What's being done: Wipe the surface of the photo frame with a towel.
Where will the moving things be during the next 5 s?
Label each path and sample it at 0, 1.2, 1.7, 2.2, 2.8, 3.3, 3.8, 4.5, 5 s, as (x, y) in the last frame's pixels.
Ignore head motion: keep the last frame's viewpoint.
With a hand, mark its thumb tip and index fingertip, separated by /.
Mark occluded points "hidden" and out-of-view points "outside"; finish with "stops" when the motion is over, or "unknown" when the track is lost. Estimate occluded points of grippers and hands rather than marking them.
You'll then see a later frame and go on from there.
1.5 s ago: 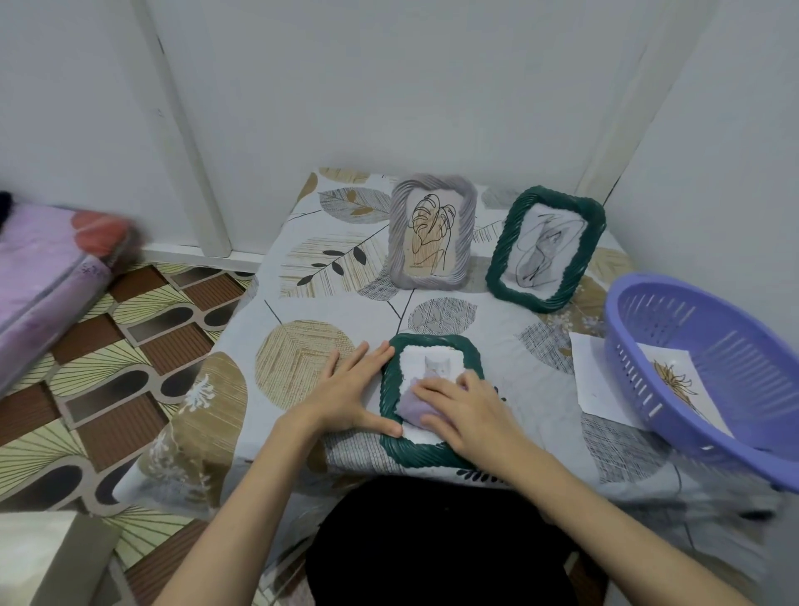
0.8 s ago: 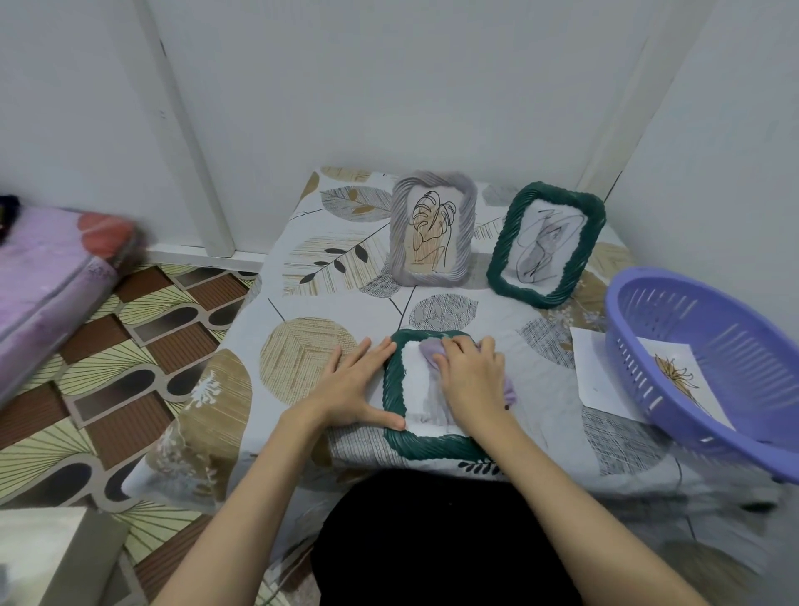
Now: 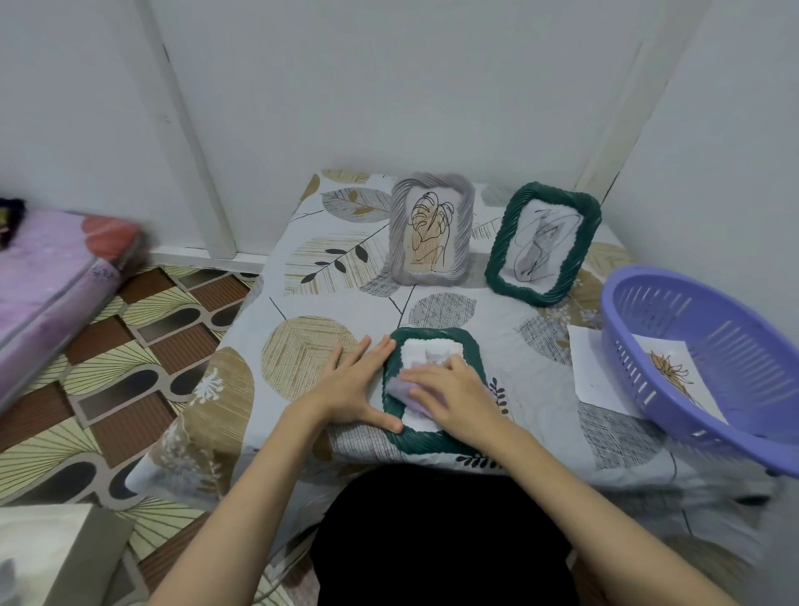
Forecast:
purple towel: (412, 392) (468, 415) (466, 417) (472, 370) (429, 429) (476, 375) (416, 396) (477, 395) (443, 433)
left hand: (407, 431)/(398, 337) (407, 431)/(398, 338) (407, 431)/(398, 338) (407, 430)/(383, 325) stops
right hand: (404, 385)/(395, 369) (463, 401)/(454, 401) (464, 413)/(456, 406) (440, 337)/(438, 334) (419, 424)/(410, 397) (457, 360)/(452, 348) (408, 387)/(405, 362) (467, 389)/(460, 372) (444, 428)/(435, 412)

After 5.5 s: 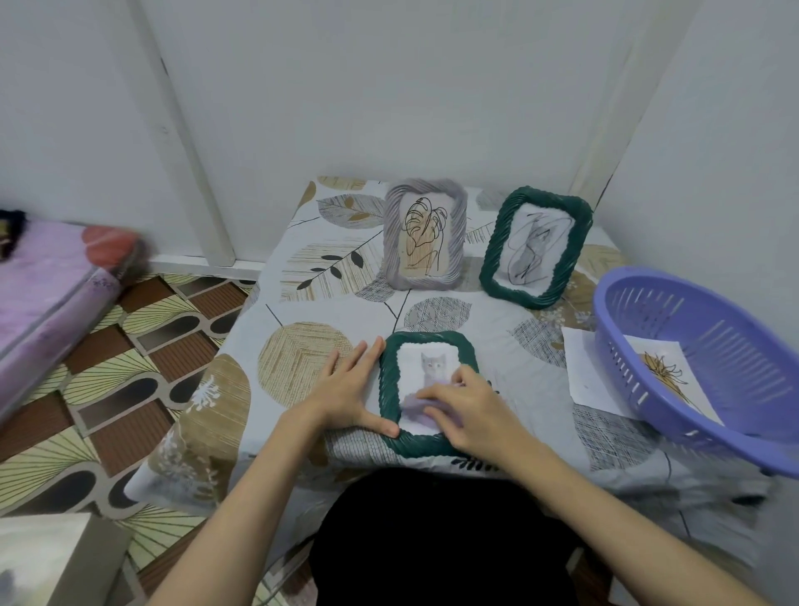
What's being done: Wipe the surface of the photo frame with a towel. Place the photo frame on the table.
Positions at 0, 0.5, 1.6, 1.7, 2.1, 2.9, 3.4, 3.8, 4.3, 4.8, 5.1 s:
green photo frame with cat picture: (431, 391) (429, 391) (432, 390) (430, 390) (429, 389) (434, 340) (417, 335) (362, 286) (314, 235) (319, 236) (320, 241)
purple towel: (424, 411) (413, 403) (319, 368) (304, 376) (293, 380) stops
left hand: (402, 434)/(382, 335) (400, 433)/(378, 335) (318, 363)/(330, 322) (303, 367)/(304, 338) (396, 377)/(377, 339) (411, 361)/(404, 281) (385, 350)/(387, 258) (335, 289)/(328, 215) (291, 234)/(278, 186) (298, 235)/(282, 192) (300, 242)/(282, 196)
right hand: (426, 410)/(420, 400) (402, 403)/(399, 382) (449, 375)/(435, 356) (459, 378)/(445, 361) (467, 387)/(478, 358) (478, 353)/(504, 281) (450, 320)/(440, 255) (395, 264)/(371, 202) (344, 220)/(313, 180) (346, 218)/(321, 186) (347, 221)/(322, 189)

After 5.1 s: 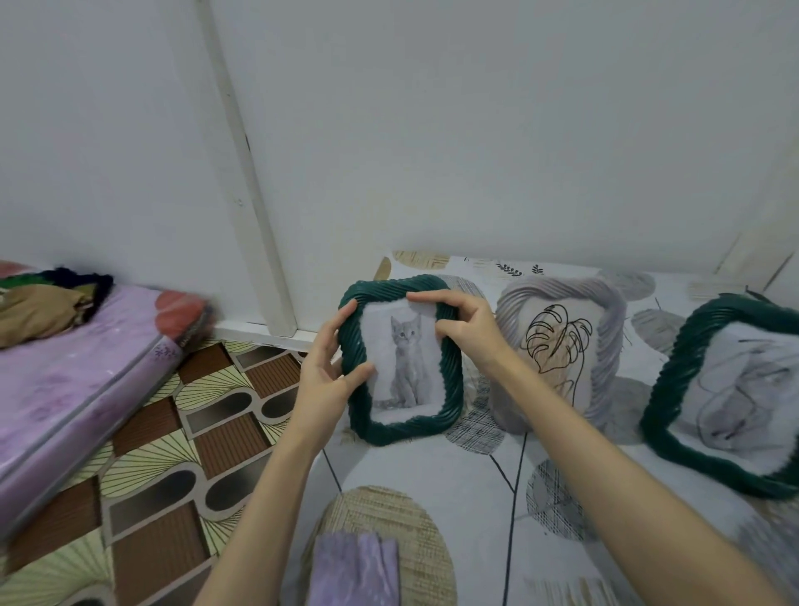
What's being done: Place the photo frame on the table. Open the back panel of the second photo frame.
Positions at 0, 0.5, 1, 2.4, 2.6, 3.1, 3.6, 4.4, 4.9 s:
gray photo frame: (558, 355) (558, 355) (560, 359) outside outside outside outside outside outside
left hand: (376, 364)/(357, 304) (378, 366)/(358, 302) (538, 370)/(538, 303) outside outside/(721, 595) outside/(566, 568) outside/(573, 578) outside/(572, 565) outside
right hand: (442, 332)/(411, 291) (437, 336)/(423, 284) (598, 364)/(597, 318) outside outside outside outside outside/(684, 600) outside

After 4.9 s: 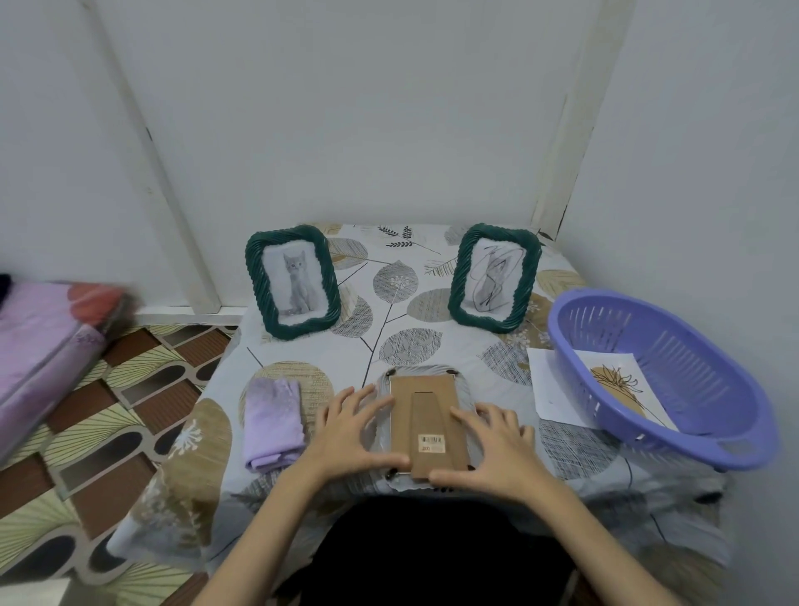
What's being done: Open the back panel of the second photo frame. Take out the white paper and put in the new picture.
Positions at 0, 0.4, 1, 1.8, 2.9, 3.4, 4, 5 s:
gray photo frame: (424, 426) (426, 411) (426, 405) (425, 405) (421, 401) (421, 399) (417, 407) (397, 412)
brown cardboard back panel: (426, 425) (425, 410) (426, 403) (425, 402) (425, 394) (422, 393) (441, 364) (478, 402)
left hand: (408, 462)/(393, 392) (408, 472)/(400, 425) (405, 458)/(399, 440) (407, 459)/(399, 446) (384, 406)/(394, 386) (389, 418)/(395, 390) (416, 379)/(426, 367) (351, 422)/(354, 421)
right hand: (436, 478)/(449, 402) (445, 478)/(452, 423) (447, 466)/(457, 443) (451, 463)/(451, 438) (415, 401)/(445, 393) (417, 400)/(446, 386) (436, 392)/(452, 353) (466, 420)/(484, 394)

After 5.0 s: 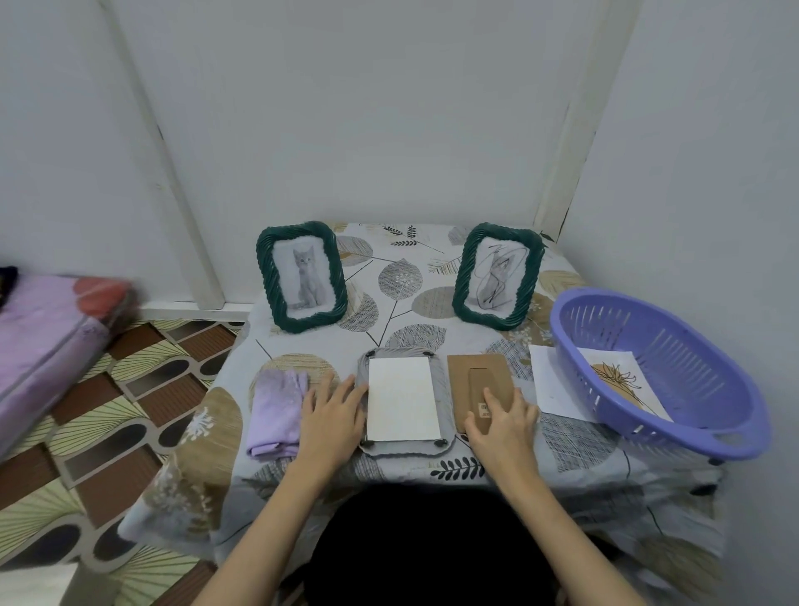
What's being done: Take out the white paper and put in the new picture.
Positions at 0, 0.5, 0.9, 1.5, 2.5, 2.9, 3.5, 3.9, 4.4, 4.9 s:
paper with leaf drawing and white back: (402, 399) (403, 393) (404, 392) (385, 388) (547, 359) (544, 367) (555, 381) stops
paper with orange plant drawing and white back: (619, 385) (619, 385) (619, 385) (619, 385) (619, 385) (619, 385) (619, 385) (619, 385) (620, 388) (635, 350)
purple plastic basket: (657, 372) (657, 372) (657, 372) (657, 372) (668, 360) (679, 358) (651, 366) stops
left hand: (359, 410)/(361, 410) (396, 406)/(372, 374) (386, 391)/(371, 369) (358, 379)/(360, 363) (518, 375)/(514, 346) (525, 377)/(522, 346) (543, 341)/(531, 335) (578, 346)/(556, 315) (576, 350)/(564, 316) (572, 344)/(559, 313)
right hand: (470, 411)/(488, 387) (412, 428)/(413, 395) (410, 429)/(412, 396) (409, 424)/(413, 383) (602, 367)/(594, 331) (621, 352)/(614, 318) (577, 384)/(572, 345) (615, 380)/(636, 362) (648, 398)/(661, 372) (668, 341)/(669, 341)

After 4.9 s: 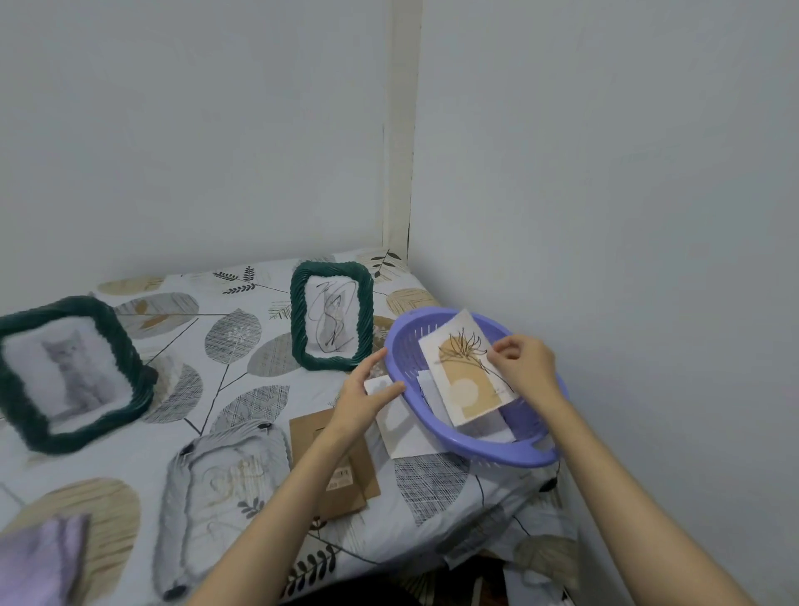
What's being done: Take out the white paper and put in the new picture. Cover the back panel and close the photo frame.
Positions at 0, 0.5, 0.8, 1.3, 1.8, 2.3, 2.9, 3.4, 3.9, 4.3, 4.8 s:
brown cardboard back panel: (336, 465) (336, 465) (336, 465) (336, 465) (336, 465) (336, 465) (336, 465) (328, 458) (331, 435) (243, 496) (240, 501)
paper with orange plant drawing and white back: (467, 367) (380, 395) (315, 405) (223, 473) (225, 499) (230, 504) (241, 505) (239, 507) (236, 509) (209, 524) (197, 536)
left hand: (404, 381)/(390, 348) (355, 360)/(359, 326) (298, 429)/(287, 362) (183, 508)/(185, 470) (187, 531)/(188, 483) (201, 530)/(196, 484) (214, 563)/(211, 478) (200, 562)/(212, 478) (199, 564)/(211, 479) (200, 564)/(210, 479) (194, 567)/(207, 477)
right hand: (490, 353)/(491, 352) (386, 360)/(382, 361) (337, 404)/(330, 379) (254, 479)/(239, 447) (241, 523)/(246, 476) (247, 525)/(255, 473) (264, 519)/(273, 467) (314, 460)/(351, 445) (326, 433)/(356, 416) (237, 491)/(257, 447) (226, 497)/(253, 460)

